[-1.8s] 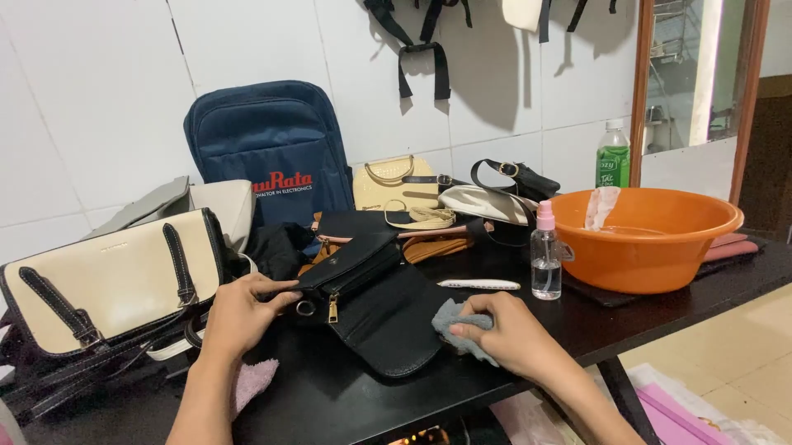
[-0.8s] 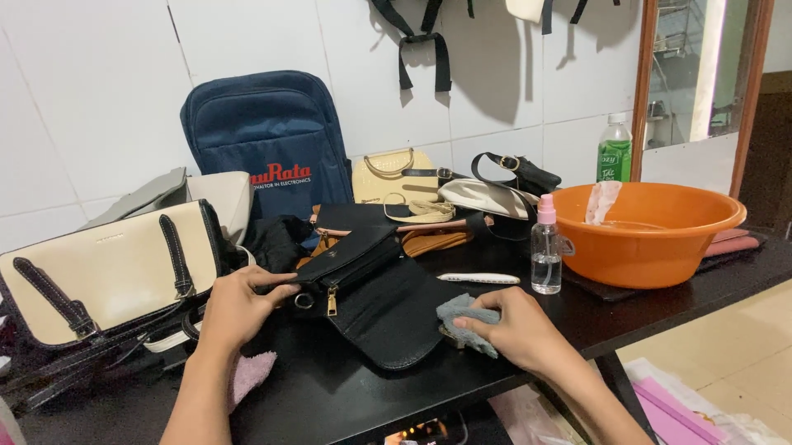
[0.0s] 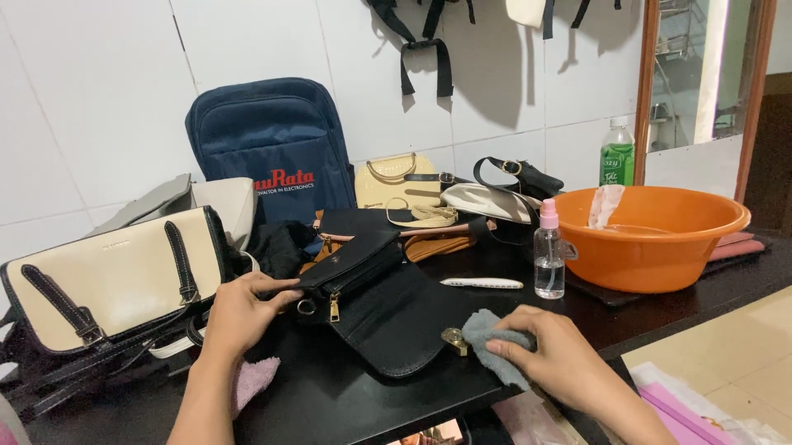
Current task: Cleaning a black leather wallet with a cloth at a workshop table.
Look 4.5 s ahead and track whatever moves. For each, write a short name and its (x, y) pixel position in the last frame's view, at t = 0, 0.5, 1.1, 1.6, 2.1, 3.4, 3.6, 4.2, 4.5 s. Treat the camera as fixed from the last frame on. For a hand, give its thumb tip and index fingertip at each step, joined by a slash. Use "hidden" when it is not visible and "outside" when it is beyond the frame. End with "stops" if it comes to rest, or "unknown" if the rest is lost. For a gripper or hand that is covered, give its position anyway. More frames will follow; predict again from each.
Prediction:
gray cleaning cloth: (494, 344) (450, 351) (447, 344) (448, 347) (450, 349) (455, 332) (448, 340) (454, 342) (456, 343)
right hand: (488, 344)/(489, 342) (435, 321)/(457, 362) (445, 353)/(443, 333) (453, 344)/(454, 346) (456, 349)/(464, 351) (458, 315)/(458, 310) (442, 334)/(444, 337) (452, 344)/(451, 338) (455, 345)/(449, 338)

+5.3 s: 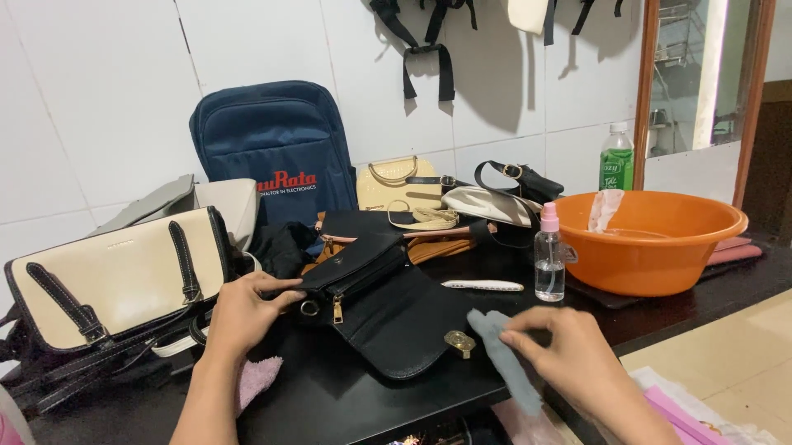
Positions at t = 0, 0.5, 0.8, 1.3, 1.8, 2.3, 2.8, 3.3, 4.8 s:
gray cleaning cloth: (502, 356) (449, 343) (452, 345) (455, 345) (462, 347) (472, 348) (442, 343) (458, 346) (404, 290)
right hand: (503, 335)/(503, 339) (447, 339)/(442, 333) (452, 347)/(450, 338) (452, 349)/(452, 339) (464, 357)/(464, 348) (476, 330)/(476, 329) (441, 342)/(451, 343) (462, 360)/(469, 355) (417, 291)/(417, 295)

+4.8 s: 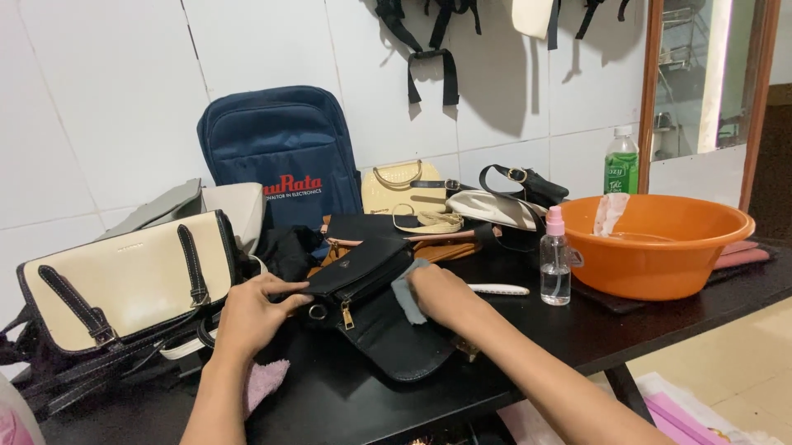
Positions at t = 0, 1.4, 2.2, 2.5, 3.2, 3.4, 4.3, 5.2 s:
gray cleaning cloth: (410, 293) (404, 341) (458, 380) (481, 301) (425, 294) (431, 298) (466, 316) (495, 340)
right hand: (423, 294)/(423, 298) (412, 383)/(395, 396) (454, 395)/(446, 383) (482, 276)/(478, 270) (433, 293)/(431, 288) (441, 297)/(438, 291) (477, 316)/(475, 324) (493, 342)/(486, 340)

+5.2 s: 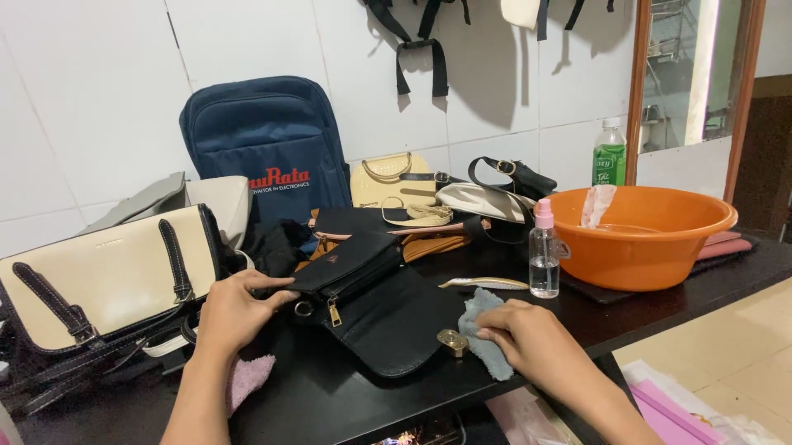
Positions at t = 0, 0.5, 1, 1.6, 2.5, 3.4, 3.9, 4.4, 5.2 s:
gray cleaning cloth: (484, 331) (451, 339) (452, 342) (452, 342) (453, 342) (453, 313) (389, 257) (350, 285) (360, 274)
right hand: (481, 333)/(475, 332) (448, 327)/(448, 327) (452, 343)/(445, 339) (447, 347)/(446, 342) (449, 349)/(453, 334) (458, 300)/(459, 296) (391, 247)/(395, 243) (353, 281)/(352, 271) (364, 277)/(363, 269)

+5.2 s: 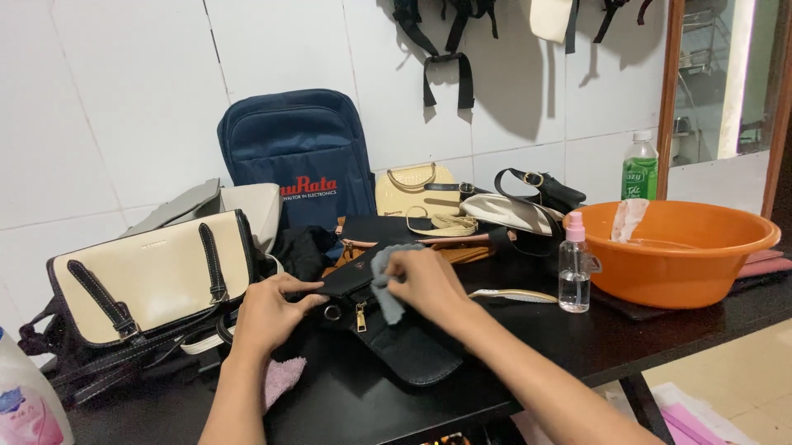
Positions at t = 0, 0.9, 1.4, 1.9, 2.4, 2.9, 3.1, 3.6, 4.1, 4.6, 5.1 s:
gray cleaning cloth: (387, 281) (375, 299) (379, 322) (417, 363) (456, 344) (424, 324) (424, 332) (392, 340) (404, 362) (400, 366) (380, 352)
right hand: (392, 284)/(390, 276) (383, 303)/(378, 296) (388, 332)/(377, 328) (435, 385)/(432, 387) (460, 342)/(454, 336) (440, 320)/(435, 326) (434, 333)/(430, 337) (405, 345)/(402, 350) (446, 368)/(425, 378) (444, 374)/(419, 382) (418, 361)/(385, 363)

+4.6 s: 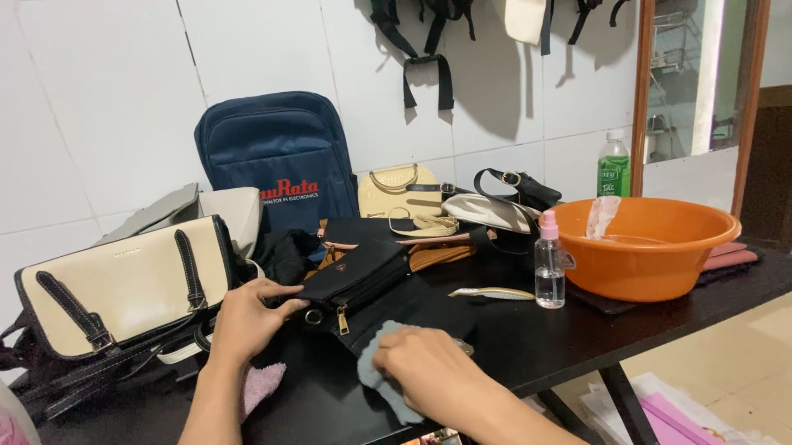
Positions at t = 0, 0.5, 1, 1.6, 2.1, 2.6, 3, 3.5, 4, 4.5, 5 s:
gray cleaning cloth: (382, 367) (363, 354) (399, 369) (365, 340) (362, 340) (381, 322) (394, 312) (381, 323) (380, 327) (395, 308) (388, 317)
left hand: (305, 301)/(303, 290) (306, 300)/(303, 290) (306, 301)/(303, 290) (310, 296)/(308, 283) (301, 298)/(305, 282) (297, 311)/(298, 294) (298, 309)/(298, 292) (297, 310)/(298, 293) (148, 276)/(126, 224) (192, 298)/(177, 258) (209, 253)/(202, 213)
right hand: (426, 374)/(401, 383) (400, 361)/(368, 364) (440, 379)/(415, 394) (381, 339)/(364, 341) (368, 320)/(362, 321) (392, 313)/(388, 312) (404, 300)/(398, 294) (388, 311)/(384, 302) (386, 313)/(381, 311) (411, 298)/(409, 291) (398, 303)/(397, 293)

